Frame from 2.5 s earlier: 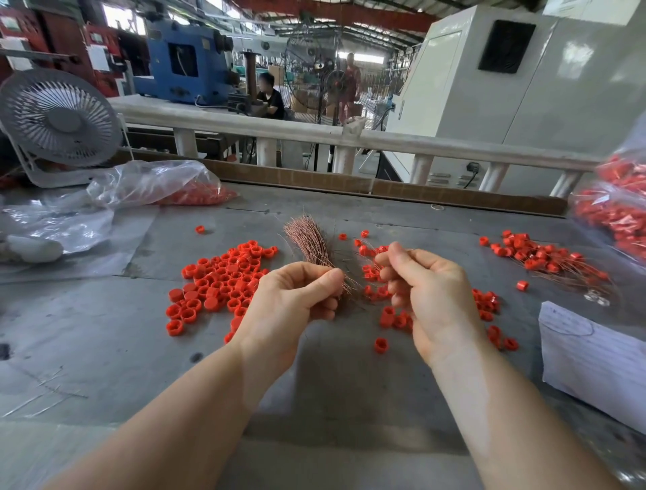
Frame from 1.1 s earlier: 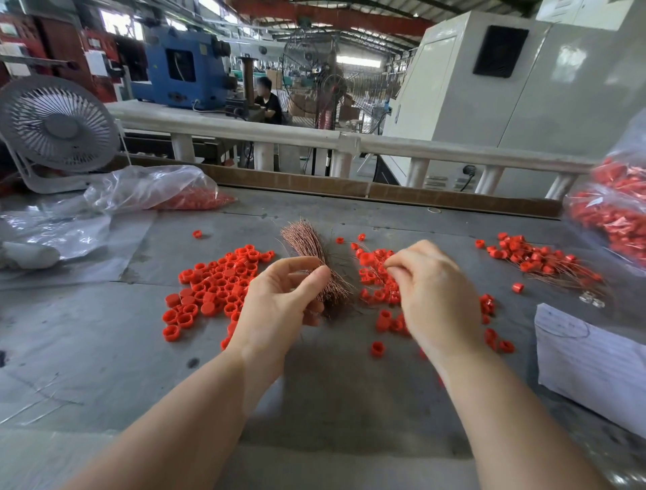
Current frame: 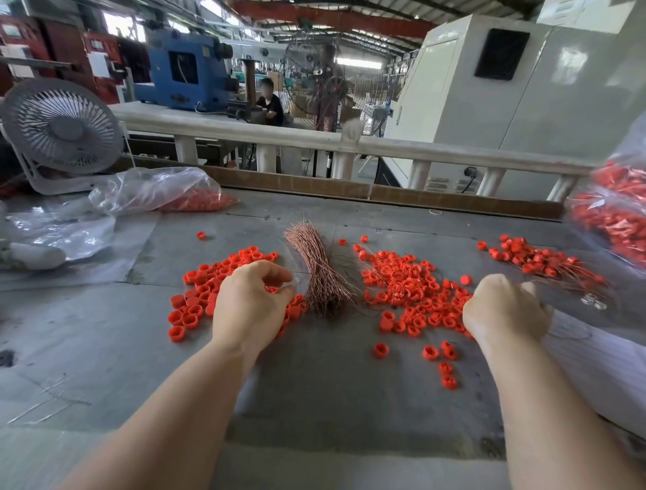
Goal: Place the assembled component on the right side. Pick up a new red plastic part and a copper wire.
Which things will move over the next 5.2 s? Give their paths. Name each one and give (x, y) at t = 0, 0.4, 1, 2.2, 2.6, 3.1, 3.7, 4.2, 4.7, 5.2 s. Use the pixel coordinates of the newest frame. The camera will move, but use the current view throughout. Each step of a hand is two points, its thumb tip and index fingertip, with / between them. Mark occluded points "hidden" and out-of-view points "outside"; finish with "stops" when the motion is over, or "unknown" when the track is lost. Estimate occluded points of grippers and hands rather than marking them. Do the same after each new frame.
red plastic cap: hidden hidden hidden hidden hidden (331, 274) (335, 295) stops
left hand: (292, 279)/(291, 274) (311, 299)/(291, 292) (310, 300)/(298, 286) (351, 290)/(347, 287) (341, 275)/(345, 271) (332, 257)/(334, 269) (338, 272)/(341, 290) stops
right hand: (494, 301)/(483, 297) (406, 280)/(394, 272) (380, 288)/(367, 272) (401, 288)/(376, 270) (391, 285)/(379, 277) (411, 283)/(386, 273) (401, 293)/(368, 261) (391, 293)/(364, 275) (449, 282)/(430, 260) (442, 295)/(432, 292)

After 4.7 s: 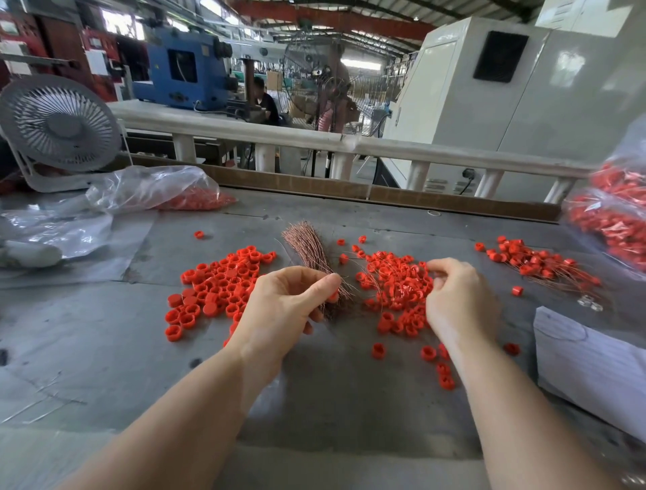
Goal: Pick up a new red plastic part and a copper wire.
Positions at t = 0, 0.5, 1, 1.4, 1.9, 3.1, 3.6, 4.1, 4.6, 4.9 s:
red plastic cap: (333, 297) (332, 297) (334, 291) (337, 285) (339, 278) (321, 265) (322, 266) (324, 266) (326, 267) (321, 262)
thin copper wire: hidden hidden hidden hidden (358, 265) (353, 264) (371, 237) (348, 281) (364, 265) (371, 266)
left hand: (339, 275)/(338, 290) (338, 274)/(342, 289) (335, 276)/(337, 279) (341, 283)/(346, 274) (336, 271)/(360, 270) (315, 255)/(334, 257) (297, 245)/(301, 246) (332, 265)/(349, 262) (319, 258)/(339, 257) (312, 252)/(334, 252)
right hand: (446, 283)/(426, 261) (438, 295)/(429, 292) (431, 261)/(420, 253) (424, 247)/(419, 234) (364, 269)/(357, 257) (357, 273)/(356, 267) (375, 260)/(378, 256) (344, 283)/(347, 275) (362, 268)/(370, 261) (371, 263)/(381, 255)

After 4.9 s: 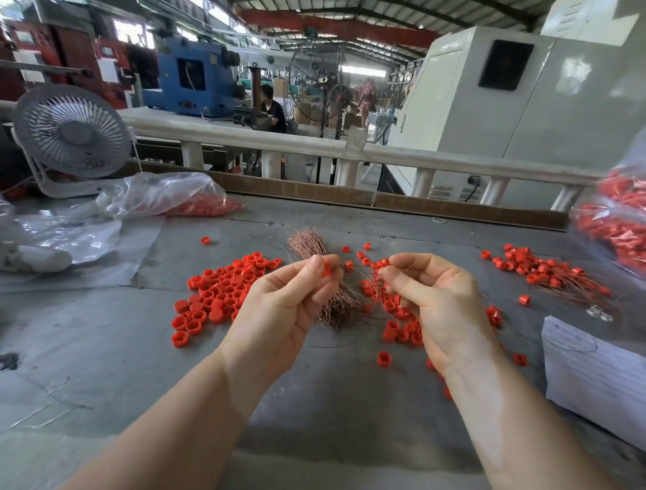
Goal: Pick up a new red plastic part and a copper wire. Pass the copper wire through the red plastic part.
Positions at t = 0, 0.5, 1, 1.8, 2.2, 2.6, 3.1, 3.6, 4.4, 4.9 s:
red plastic cap: (327, 270) (304, 261) (299, 261) (354, 300) (346, 288) hidden hidden hidden (323, 284) (331, 281)
thin copper wire: (376, 275) (389, 268) (409, 267) (388, 281) (381, 287) (361, 276) (357, 277) (351, 284) (344, 293) (342, 289)
left hand: (318, 260)/(340, 260) (298, 251)/(318, 251) (291, 250)/(310, 251) (352, 290)/(369, 295) (341, 278)/(360, 275) (338, 284)/(351, 277) (341, 284)/(354, 277) (345, 284)/(363, 271) (341, 286)/(339, 282) (338, 282)/(339, 275)
right hand: (376, 271)/(387, 264) (393, 264)/(400, 257) (414, 260)/(422, 256) (395, 275)/(398, 273) (391, 285)/(391, 284) (363, 271)/(355, 261) (362, 268)/(361, 270) (354, 291)/(339, 293) (349, 296)/(337, 302) (344, 295)/(341, 295)

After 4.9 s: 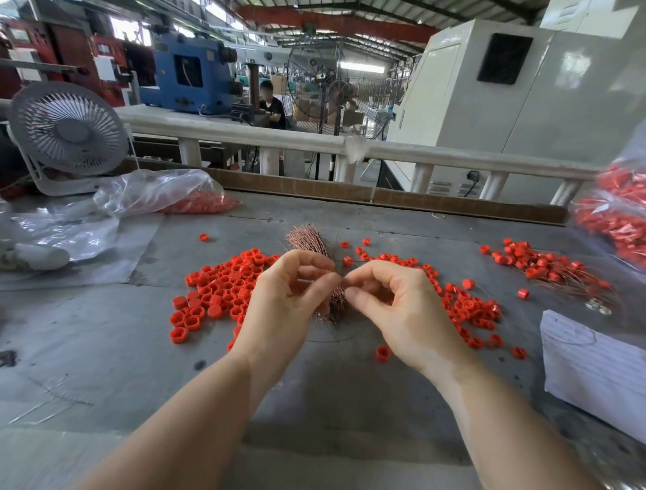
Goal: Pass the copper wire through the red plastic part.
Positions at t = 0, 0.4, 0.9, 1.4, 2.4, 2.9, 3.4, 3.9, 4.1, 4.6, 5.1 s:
red plastic cap: (329, 276) (336, 273) stops
thin copper wire: (340, 284) (355, 277) (355, 271) (355, 271) (353, 276) (353, 278) (355, 276) (354, 276) stops
left hand: (336, 277)/(337, 270) (330, 274)/(343, 265) stops
right hand: (342, 290)/(339, 290) (358, 276)/(357, 283) (361, 274)/(356, 279) (361, 273)/(356, 277) (355, 278)/(348, 278) (354, 278)/(347, 278) (357, 275)/(351, 277) (355, 277)/(350, 277) stops

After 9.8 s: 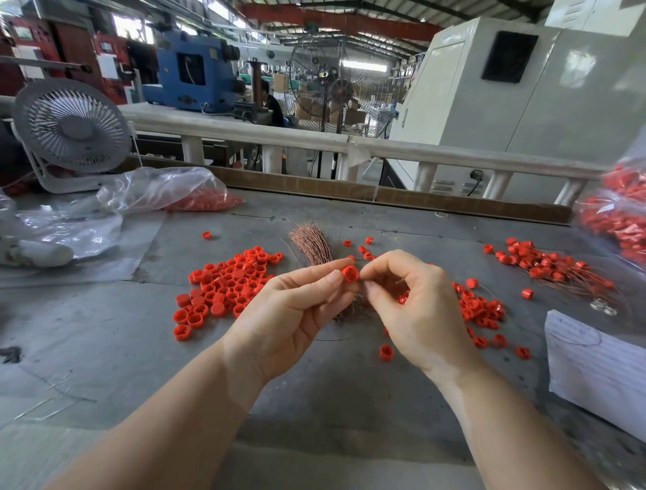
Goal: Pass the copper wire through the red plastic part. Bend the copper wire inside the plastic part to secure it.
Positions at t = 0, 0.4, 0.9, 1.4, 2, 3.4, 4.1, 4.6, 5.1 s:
red plastic cap: (350, 274) (349, 275) (350, 275) (349, 270) (344, 267) (338, 266) (343, 268) stops
thin copper wire: (361, 281) (361, 282) (361, 282) (361, 277) (358, 274) (361, 266) (358, 275) stops
right hand: (359, 279)/(353, 280) (359, 280)/(356, 281) (357, 281)/(355, 282) (356, 277)/(352, 279) (354, 274)/(349, 274) (376, 270)/(362, 253) (361, 278)/(353, 277) stops

